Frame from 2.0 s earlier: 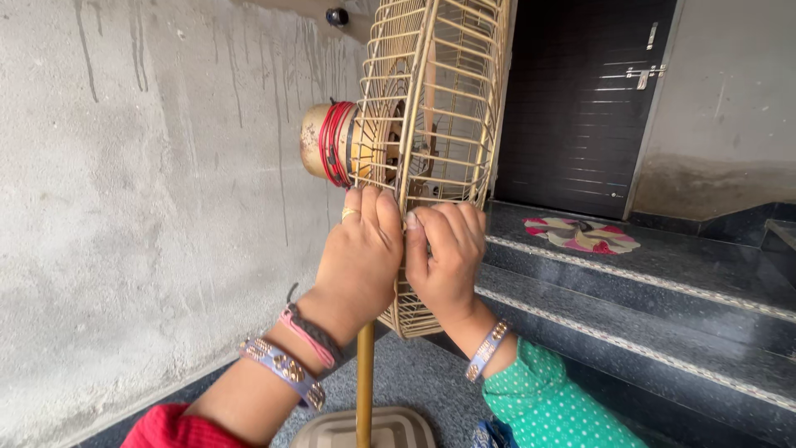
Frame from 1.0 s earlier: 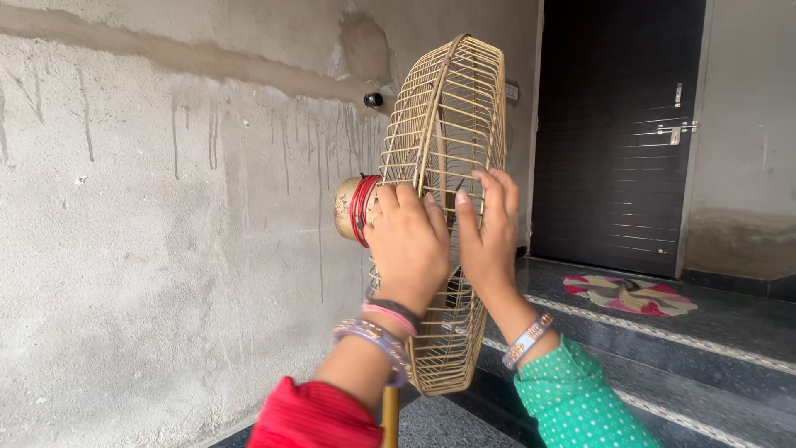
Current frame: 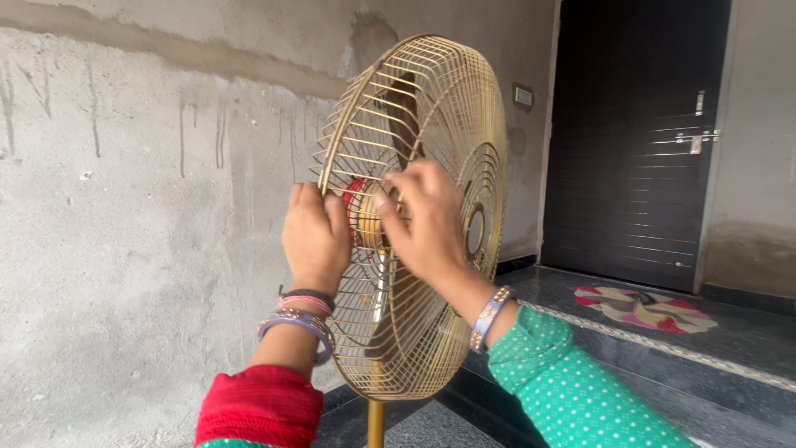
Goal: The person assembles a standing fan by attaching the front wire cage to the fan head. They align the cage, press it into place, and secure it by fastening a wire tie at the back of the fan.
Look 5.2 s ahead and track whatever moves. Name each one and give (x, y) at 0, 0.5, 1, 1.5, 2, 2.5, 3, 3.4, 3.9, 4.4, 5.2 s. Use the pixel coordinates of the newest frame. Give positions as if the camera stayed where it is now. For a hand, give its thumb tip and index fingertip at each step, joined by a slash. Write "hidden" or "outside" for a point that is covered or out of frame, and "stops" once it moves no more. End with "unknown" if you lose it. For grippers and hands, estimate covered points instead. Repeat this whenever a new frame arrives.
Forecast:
gold standing fan with wire cage: (417, 218) (411, 211) (391, 149) (397, 138) (397, 78) (402, 91) (404, 90) (405, 79) (428, 66) (440, 78) (435, 90)
left hand: (331, 193)/(326, 201) (344, 189)/(339, 195) (326, 210)/(328, 207) (316, 276)/(320, 270) (307, 178)/(313, 184) (308, 141)/(323, 167) (336, 135)/(367, 170) (340, 130)/(333, 150) (403, 65)/(358, 44) (413, 27)/(401, 46) (408, 27)/(395, 39)
right hand: (381, 195)/(398, 168) (387, 98)/(412, 88) (385, 71)/(410, 92) (373, 64)/(392, 73) (372, 82)/(397, 85) (377, 107)/(390, 107) (384, 119)/(388, 125) (382, 87)/(395, 101) (426, 44)/(429, 41) (456, 40)/(449, 50) (455, 68)/(453, 75)

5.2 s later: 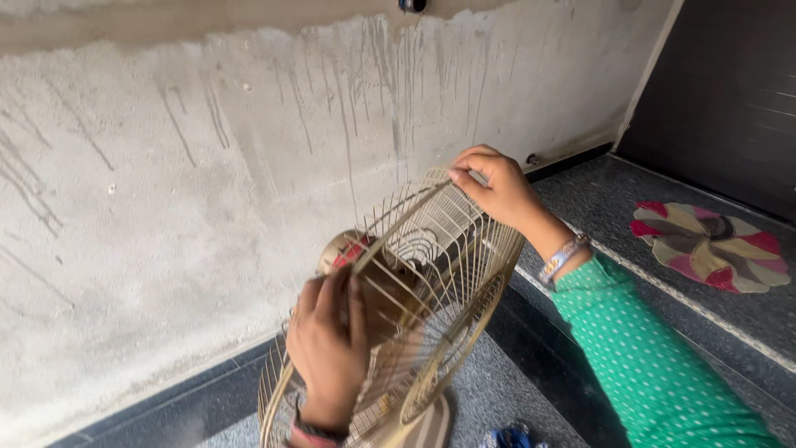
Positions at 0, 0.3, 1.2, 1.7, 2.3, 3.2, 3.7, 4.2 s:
gold standing fan with wire cage: (396, 305) (406, 297) (457, 288) (445, 291) (438, 301) (431, 303) (429, 307) (431, 312)
left hand: (351, 279)/(343, 263) (358, 277)/(347, 250) (465, 189)/(460, 210) (461, 192)/(453, 204) (423, 219)/(423, 232) (425, 224)/(420, 232) (412, 241)/(408, 247) (406, 237)/(412, 252)
right hand: (453, 176)/(454, 172) (493, 158)/(488, 157) (485, 187)/(485, 195) (485, 188)/(482, 193) (439, 207)/(430, 206) (445, 219)/(443, 224) (436, 217)/(430, 207) (429, 233)/(419, 236)

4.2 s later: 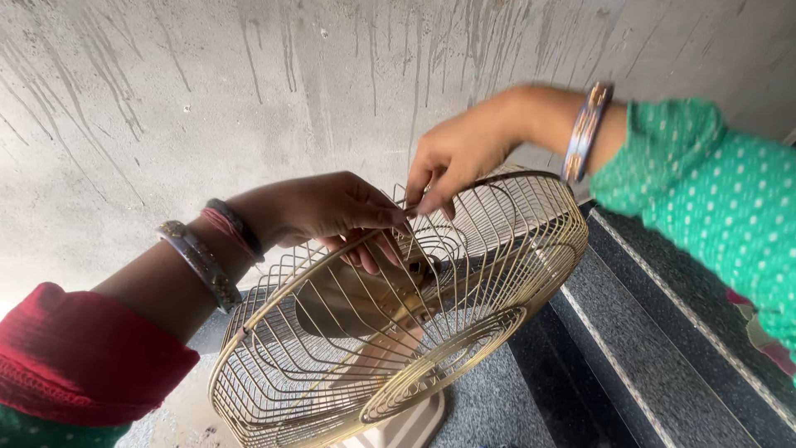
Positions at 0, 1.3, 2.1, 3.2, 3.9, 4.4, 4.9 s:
gold standing fan with wire cage: (400, 309) (409, 290) (421, 284) (381, 288) (412, 273) (434, 268) (413, 265)
left hand: (395, 214)/(403, 235) (420, 210)/(372, 195) (401, 189)/(371, 189) (335, 185)/(326, 176) (581, 224)/(568, 209) (574, 226)/(547, 223) (585, 226)/(549, 230)
right hand: (421, 217)/(418, 219) (544, 147)/(536, 167) (563, 152)/(552, 184) (581, 240)/(569, 230) (571, 244)/(559, 235) (582, 245)/(566, 244) (567, 261)/(556, 274)

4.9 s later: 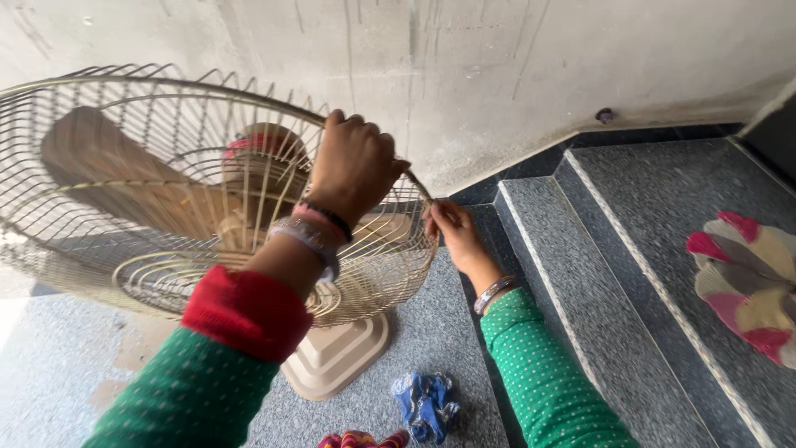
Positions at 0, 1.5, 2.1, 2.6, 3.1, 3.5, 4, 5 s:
gold standing fan with wire cage: (224, 205) (223, 209) (212, 207) (212, 201) (208, 198) (224, 212) (229, 213) (236, 210)
left hand: (410, 168)/(371, 171) (402, 175)/(379, 141) (376, 252)/(382, 207) (376, 246)/(383, 211) (275, 289)/(258, 261) (208, 315)/(186, 297) (189, 320)/(148, 303) (181, 318)/(146, 297)
right hand: (434, 207)/(426, 219) (422, 231)/(425, 232) (390, 260)/(426, 178) (394, 256)/(428, 180) (384, 259)/(439, 197) (339, 297)/(421, 267) (283, 311)/(371, 286) (282, 302)/(371, 280)

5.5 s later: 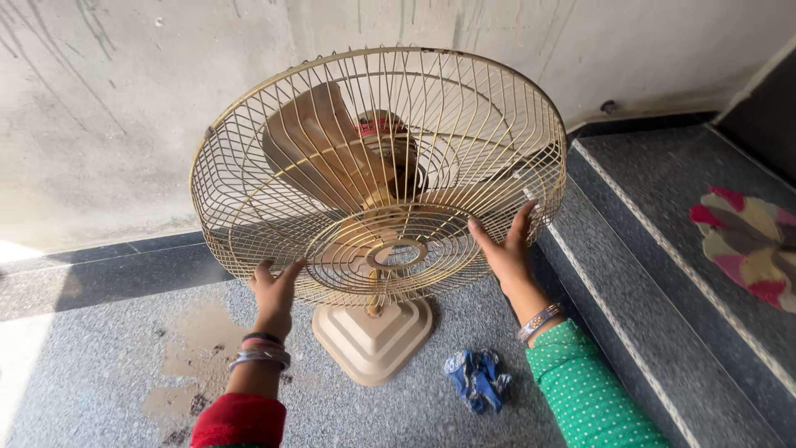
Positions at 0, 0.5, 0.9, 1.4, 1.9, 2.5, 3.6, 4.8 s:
gold standing fan with wire cage: (379, 177) (378, 185) (382, 168) (373, 181) (375, 186) (361, 193) (363, 193) (348, 195)
left hand: (299, 262)/(273, 261) (279, 272)/(276, 271) (269, 287)/(268, 291) (234, 285)/(248, 289) (195, 160)/(197, 164) (193, 167)/(205, 179) (181, 105)/(207, 127) (231, 131)/(221, 134)
right hand: (472, 223)/(533, 202) (473, 239)/(527, 202) (500, 205)/(561, 172) (393, 141)/(444, 61) (368, 66)/(401, 52) (376, 62)/(415, 75) (374, 48)/(404, 50) (331, 81)/(357, 84)

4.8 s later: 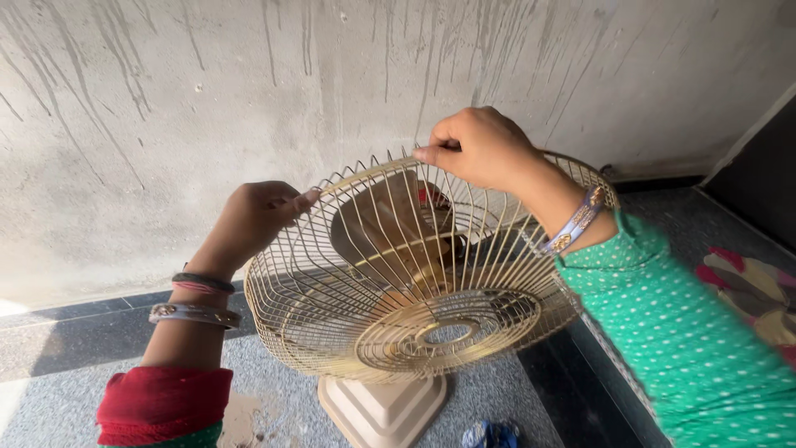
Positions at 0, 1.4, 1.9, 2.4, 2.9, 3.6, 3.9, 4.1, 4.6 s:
gold standing fan with wire cage: (423, 264) (447, 256) (454, 247) (468, 253) (464, 241) (442, 235) (448, 233) stops
left hand: (317, 200)/(300, 200) (408, 167)/(403, 166) (504, 145)/(482, 153) (499, 164)/(480, 169) (494, 144)/(482, 152) (604, 201)/(604, 180) (599, 215)/(592, 200) (597, 207)/(593, 196) (593, 202)/(580, 196)
right hand: (420, 161)/(440, 164) (475, 138)/(470, 140) (538, 160)/(527, 179) (536, 169)/(536, 188) (529, 151)/(523, 165) (606, 218)/(594, 209) (601, 220)/(589, 211) (604, 215)/(598, 206) (597, 212)/(600, 216)

